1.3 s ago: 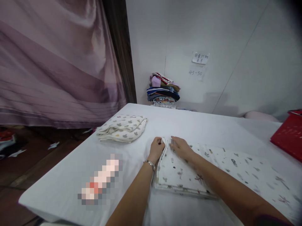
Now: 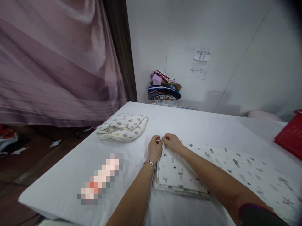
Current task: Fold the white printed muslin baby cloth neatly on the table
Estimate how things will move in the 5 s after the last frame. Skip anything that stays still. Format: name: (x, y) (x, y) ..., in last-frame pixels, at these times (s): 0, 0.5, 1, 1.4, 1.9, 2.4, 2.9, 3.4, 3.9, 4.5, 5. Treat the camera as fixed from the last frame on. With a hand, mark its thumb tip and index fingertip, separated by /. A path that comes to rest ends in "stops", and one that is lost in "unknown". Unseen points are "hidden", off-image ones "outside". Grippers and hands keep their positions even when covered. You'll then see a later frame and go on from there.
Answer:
white printed muslin baby cloth: (226, 169) (225, 169) (226, 170) (226, 170) (228, 172) (232, 179) (239, 186) (241, 185) (238, 184) stops
left hand: (161, 141)/(161, 138) (161, 141)/(161, 138) (162, 141)/(161, 137) (161, 141)/(159, 136) (160, 140)/(159, 137) (160, 141)/(158, 139) (154, 183)/(153, 180) (160, 188)/(158, 186) (158, 187)/(158, 186) (156, 186)/(156, 187) (153, 187)/(152, 185)
right hand: (163, 138)/(164, 142) (163, 140)/(165, 143) (165, 140)/(166, 142) (164, 142)/(166, 144) (162, 145)/(161, 142) (172, 188)/(165, 177) (166, 185)/(164, 182) (167, 181)/(164, 182) (163, 183)/(163, 184) (162, 187)/(163, 187) (167, 174)/(170, 181)

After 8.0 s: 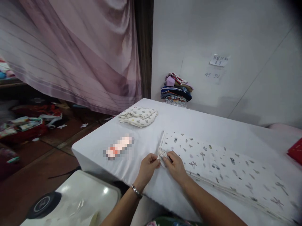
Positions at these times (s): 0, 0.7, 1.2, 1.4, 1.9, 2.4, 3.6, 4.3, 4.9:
white printed muslin baby cloth: (221, 169) (221, 168) (220, 166) (218, 165) (215, 164) (210, 167) (204, 165) stops
left hand: (160, 160)/(158, 161) (159, 159)/(156, 154) (156, 163)/(156, 161) (158, 157)/(160, 150) (160, 151)/(159, 153) (161, 147)/(159, 149) (162, 147)/(162, 149) (162, 147)/(163, 147) (164, 148)/(165, 149)
right hand: (165, 158)/(165, 161) (167, 159)/(163, 159) (166, 139)/(162, 140) (166, 140)/(163, 141) (164, 138)/(163, 139) (166, 138)/(162, 137) (168, 133)/(164, 133) (169, 132)/(166, 133) (164, 131)/(166, 133)

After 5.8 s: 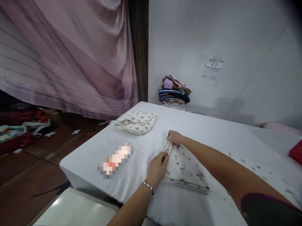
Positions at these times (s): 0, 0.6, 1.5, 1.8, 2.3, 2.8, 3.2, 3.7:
white printed muslin baby cloth: (218, 182) (224, 177) (225, 173) (227, 172) (230, 173) (232, 176) stops
left hand: (167, 157)/(168, 156) (167, 147)/(166, 149) (165, 149)/(164, 145) (165, 151)/(164, 144) (164, 156)/(164, 157) (166, 158)/(164, 159) (164, 159)/(162, 161) (167, 154)/(163, 158)
right hand: (169, 140)/(168, 137) (171, 140)/(170, 137) (166, 144)/(166, 133) (168, 148)/(167, 134) (166, 152)/(167, 136) (170, 153)/(169, 137) (168, 153)/(169, 136) (168, 149)/(169, 140)

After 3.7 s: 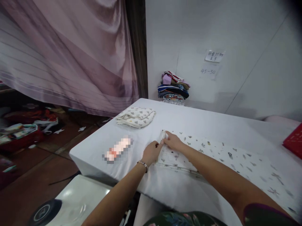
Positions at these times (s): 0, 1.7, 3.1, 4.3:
white printed muslin baby cloth: (221, 161) (212, 164) (203, 162) (202, 163)
left hand: (162, 143)/(159, 148) (161, 152)/(161, 149) (161, 152)/(162, 149) (160, 155)/(164, 145)
right hand: (164, 140)/(165, 132) (163, 132)/(166, 133) (163, 132)/(165, 133) unknown

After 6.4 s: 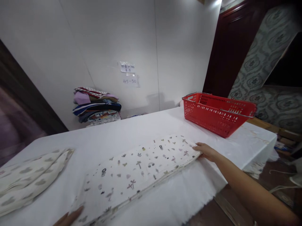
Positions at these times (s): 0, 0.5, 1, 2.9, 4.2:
white printed muslin baby cloth: (141, 169) (132, 133) (141, 159) (138, 164) (138, 164)

